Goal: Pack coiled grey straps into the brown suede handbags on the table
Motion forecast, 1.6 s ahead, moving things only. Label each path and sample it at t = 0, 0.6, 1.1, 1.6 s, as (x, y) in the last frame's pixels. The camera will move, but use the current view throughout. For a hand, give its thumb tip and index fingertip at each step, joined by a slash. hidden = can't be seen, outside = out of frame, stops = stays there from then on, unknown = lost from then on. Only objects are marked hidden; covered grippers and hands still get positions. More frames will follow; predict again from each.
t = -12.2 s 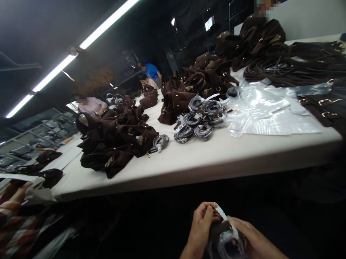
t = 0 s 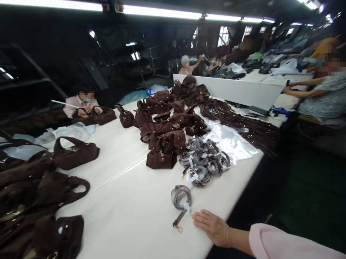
brown suede handbag: (161, 157) (161, 157) (163, 157) (151, 205)
right hand: (207, 233)/(192, 224) (207, 226)/(201, 229) (219, 203)/(215, 209) (193, 209)/(184, 210)

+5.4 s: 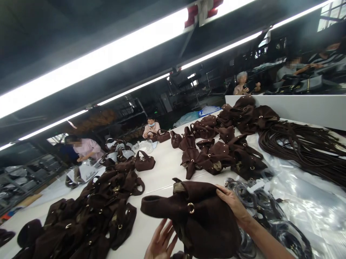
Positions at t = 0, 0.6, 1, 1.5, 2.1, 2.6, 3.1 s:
brown suede handbag: (203, 218) (194, 229) (201, 234) (203, 238) (209, 243) (211, 248) (206, 248)
coiled grey strap with white tie: hidden hidden hidden hidden (237, 238) (241, 246) (209, 243)
left hand: (168, 229)/(168, 221) (185, 223)/(181, 214) (199, 233)/(195, 227) unknown
right hand: (216, 191)/(210, 187) (206, 215)/(201, 203) (208, 237)/(200, 214) (206, 236)/(209, 229) (226, 225)/(223, 225) (244, 244)/(241, 240) (212, 255)/(208, 246)

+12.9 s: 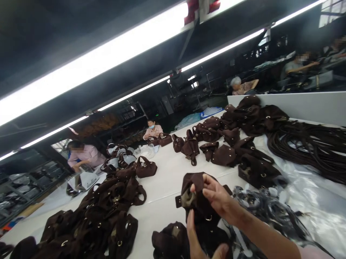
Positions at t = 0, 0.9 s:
brown suede handbag: (201, 200) (220, 243)
left hand: (217, 237)/(193, 214) (202, 223)/(200, 220)
right hand: (202, 190)/(198, 185) (251, 213)/(248, 206)

